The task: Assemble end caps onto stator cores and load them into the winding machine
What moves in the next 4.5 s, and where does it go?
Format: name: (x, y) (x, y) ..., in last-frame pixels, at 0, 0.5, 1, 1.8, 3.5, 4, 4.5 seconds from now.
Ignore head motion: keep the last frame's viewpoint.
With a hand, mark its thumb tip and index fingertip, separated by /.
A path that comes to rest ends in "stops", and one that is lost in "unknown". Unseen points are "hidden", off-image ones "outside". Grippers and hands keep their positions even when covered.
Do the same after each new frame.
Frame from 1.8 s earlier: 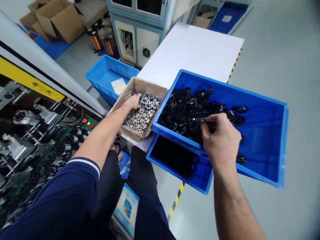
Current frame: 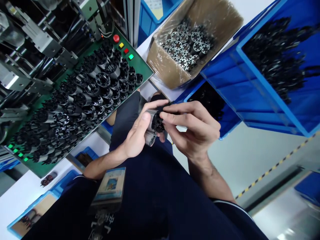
silver stator core: (151, 120) (153, 119) (141, 108) (144, 110) hidden (145, 123) (145, 121)
silver stator core: (150, 138) (152, 136) (149, 125) (150, 127) hidden (145, 135) (146, 133)
black plastic end cap: (158, 121) (158, 121) (148, 108) (152, 109) hidden hidden hidden
black plastic end cap: hidden (176, 122) (176, 120) (159, 127) hidden hidden hidden
black plastic end cap ring: hidden hidden hidden hidden hidden (210, 117) (222, 115)
left hand: (146, 109)/(165, 104) (152, 111)/(164, 114) (148, 99)/(152, 104) (134, 101)/(155, 103) unknown
right hand: (163, 119)/(159, 120) (162, 117)/(161, 117) (172, 128)/(176, 117) (155, 139)/(164, 120) (162, 129)/(160, 124) (203, 116)/(206, 116) (218, 116)/(223, 108)

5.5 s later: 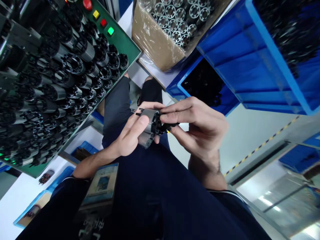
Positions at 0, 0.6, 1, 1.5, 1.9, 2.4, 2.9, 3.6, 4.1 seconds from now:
silver stator core: hidden (143, 125) (150, 148) (85, 167) (46, 216) (44, 227) (28, 223) (23, 183) hidden
silver stator core: hidden (148, 146) (154, 171) (106, 181) (66, 220) (62, 231) (45, 230) (43, 186) (37, 158)
black plastic end cap: hidden (134, 123) (140, 149) (74, 174) (57, 191) (38, 210) (21, 227) hidden hidden
black plastic end cap ring: (157, 123) (155, 126) (160, 149) (93, 163) (45, 213) (44, 224) (27, 220) (21, 180) hidden
black plastic end cap ring: (170, 125) (177, 140) (179, 161) (119, 173) (68, 216) (64, 224) (50, 221) (43, 183) (37, 164)
right hand: (165, 123)/(160, 121) (167, 131)/(161, 126) (162, 155)/(173, 146) (121, 165)/(115, 178) (92, 201)/(57, 225) (83, 212)/(62, 223) (76, 206)/(44, 223) (17, 217)/(11, 207) (12, 150)/(7, 135)

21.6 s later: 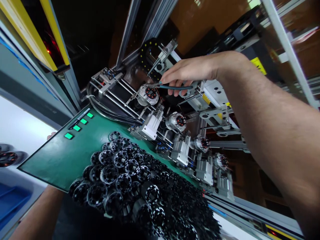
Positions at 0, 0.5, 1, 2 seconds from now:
blue-handled cutting pliers: (169, 87) (179, 81) outside hidden
right hand: (160, 81)/(164, 90) (181, 92)/(175, 85) outside outside

